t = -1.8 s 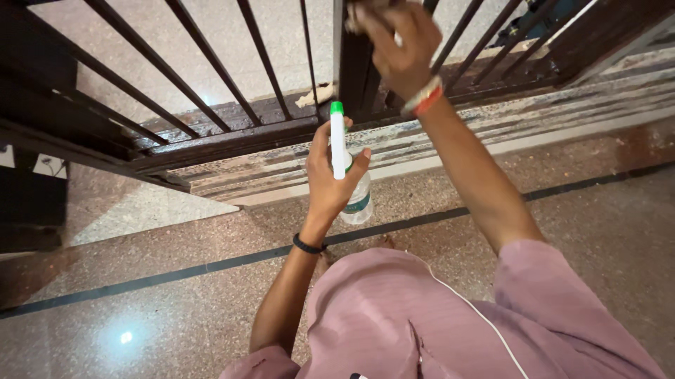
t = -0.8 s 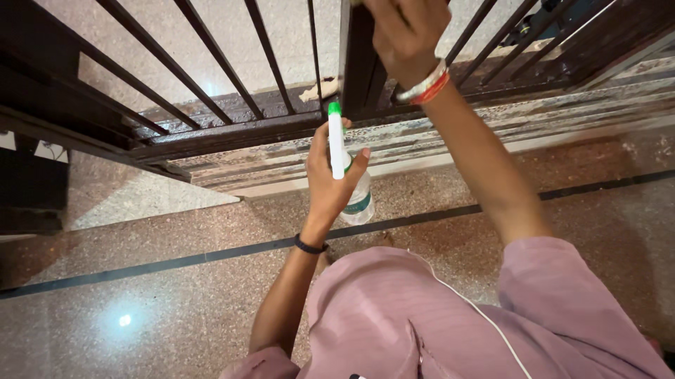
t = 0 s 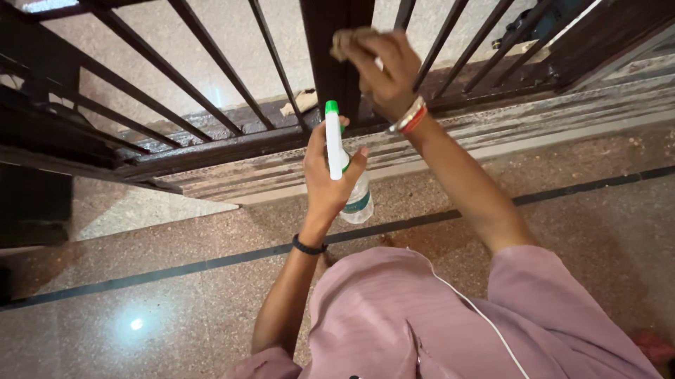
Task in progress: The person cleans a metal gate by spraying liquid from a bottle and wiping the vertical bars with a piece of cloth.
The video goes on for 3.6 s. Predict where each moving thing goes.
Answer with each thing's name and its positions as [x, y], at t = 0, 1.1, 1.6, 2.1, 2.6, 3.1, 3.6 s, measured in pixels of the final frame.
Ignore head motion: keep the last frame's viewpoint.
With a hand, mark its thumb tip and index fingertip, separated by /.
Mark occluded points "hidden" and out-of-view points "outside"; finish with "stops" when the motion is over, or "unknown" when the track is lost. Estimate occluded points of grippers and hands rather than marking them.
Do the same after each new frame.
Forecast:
clear spray bottle with white and green nozzle: [347, 171] [385, 132] [353, 166] [355, 167] [357, 172] [370, 173] [374, 181]
small brownish cloth: [351, 44] [415, 13] [365, 77] [364, 84] stops
left hand: [364, 152]/[342, 122] [403, 114]/[371, 75] [367, 144]/[334, 116] [371, 148]/[340, 120] [375, 150]/[343, 121] [386, 153]/[356, 124] [390, 160]/[356, 133]
right hand: [348, 50]/[345, 41] [410, 5]/outside [366, 69]/[373, 34] outside [372, 99]/[368, 50] [371, 8]/[366, 1] [369, 90]/[369, 38]

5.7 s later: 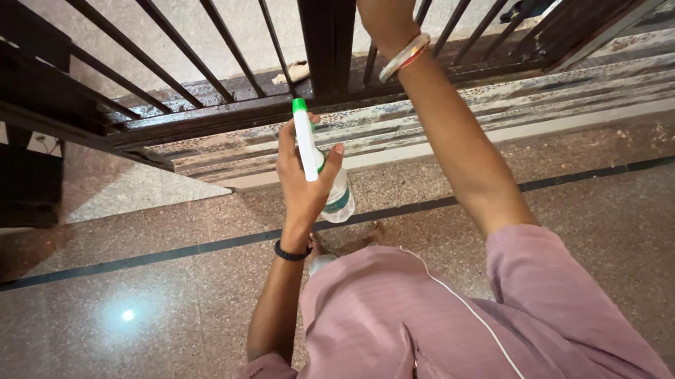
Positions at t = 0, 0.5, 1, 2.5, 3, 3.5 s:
clear spray bottle with white and green nozzle: [322, 166] [289, 170] [248, 168] [248, 113] [237, 146] [238, 155]
left hand: [341, 145]/[311, 118] [307, 150]/[278, 122] [267, 147]/[240, 117] [270, 89]/[236, 57] [249, 124]/[229, 92] [248, 142]/[239, 101]

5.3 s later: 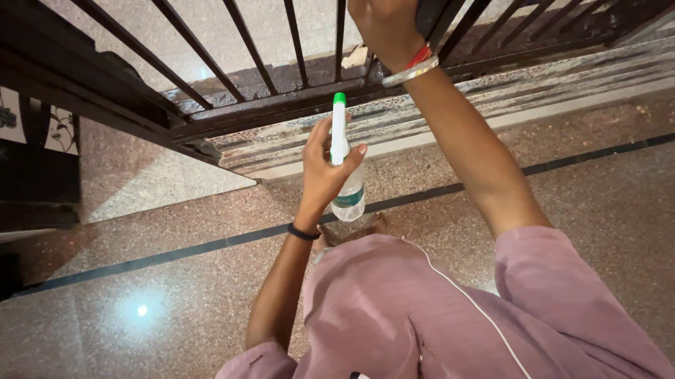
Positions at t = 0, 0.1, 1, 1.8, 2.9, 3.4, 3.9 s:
small brownish cloth: hidden hidden [334, 14] [347, 53] [345, 61] [341, 84] [348, 8]
left hand: [363, 149]/[346, 117] [363, 148]/[345, 115] [356, 149]/[338, 120] [350, 148]/[331, 119] [354, 152]/[336, 122] [357, 154]/[338, 124] [360, 150]/[344, 119]

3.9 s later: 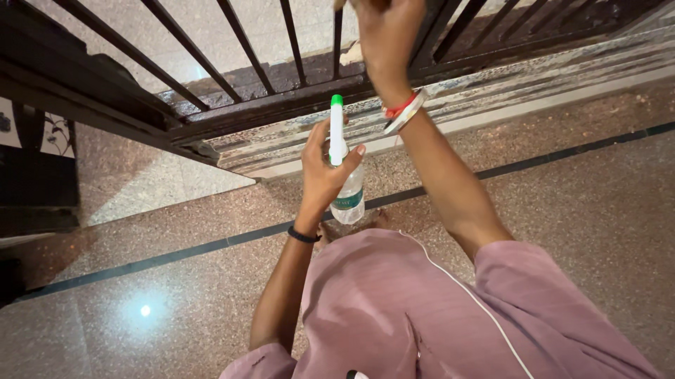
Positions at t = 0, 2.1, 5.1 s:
clear spray bottle with white and green nozzle: [343, 165] [333, 164] [322, 174]
small brownish cloth: [346, 4] [359, 11] hidden
left hand: [361, 149]/[344, 118] [352, 150]/[330, 115] [341, 156]/[318, 125]
right hand: outside/[354, 2] [342, 5]/outside unknown

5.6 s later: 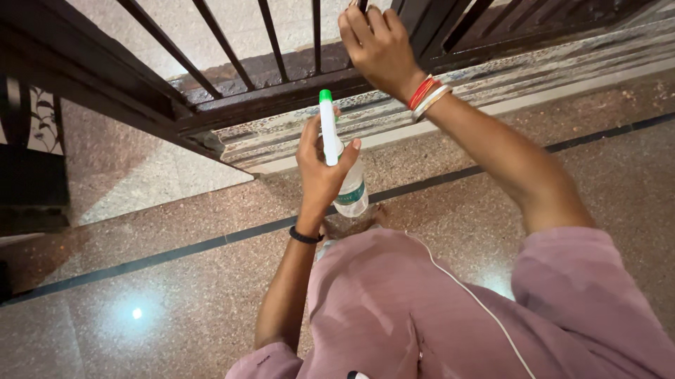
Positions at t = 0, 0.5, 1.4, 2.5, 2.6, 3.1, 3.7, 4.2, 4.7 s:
clear spray bottle with white and green nozzle: [341, 160] [334, 158] [333, 155] [360, 151] [360, 152] [363, 147] [351, 162] [358, 168] [363, 171]
small brownish cloth: [360, 6] hidden hidden [371, 64] [360, 53] [385, 77] [358, 74] [358, 67] [363, 57]
left hand: [358, 141]/[336, 109] [352, 139]/[330, 108] [349, 135]/[324, 105] [372, 122]/[358, 111] [374, 124]/[358, 115] [377, 118]/[365, 110] [366, 136]/[347, 119] [376, 146]/[358, 127] [383, 150]/[365, 127]
right hand: [351, 30]/[348, 12] [366, 2]/outside [354, 14]/outside [372, 71]/[371, 54] [365, 63]/[362, 46] [391, 86]/[392, 69] [366, 79]/[357, 69] [360, 68]/[356, 62] [368, 57]/[365, 49]

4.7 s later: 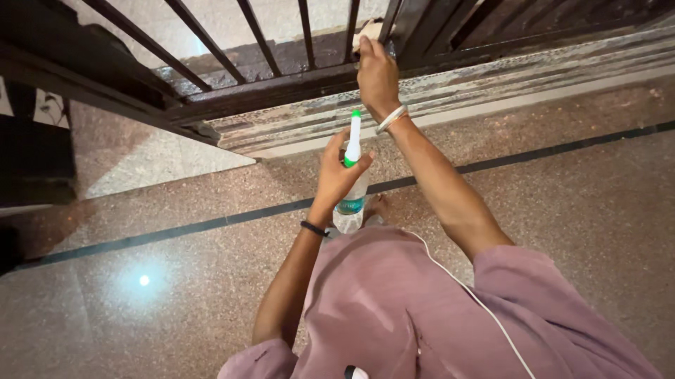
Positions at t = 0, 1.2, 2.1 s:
right hand: [363, 53]/[360, 44] [353, 62]/[347, 50] [359, 56]/[353, 44]

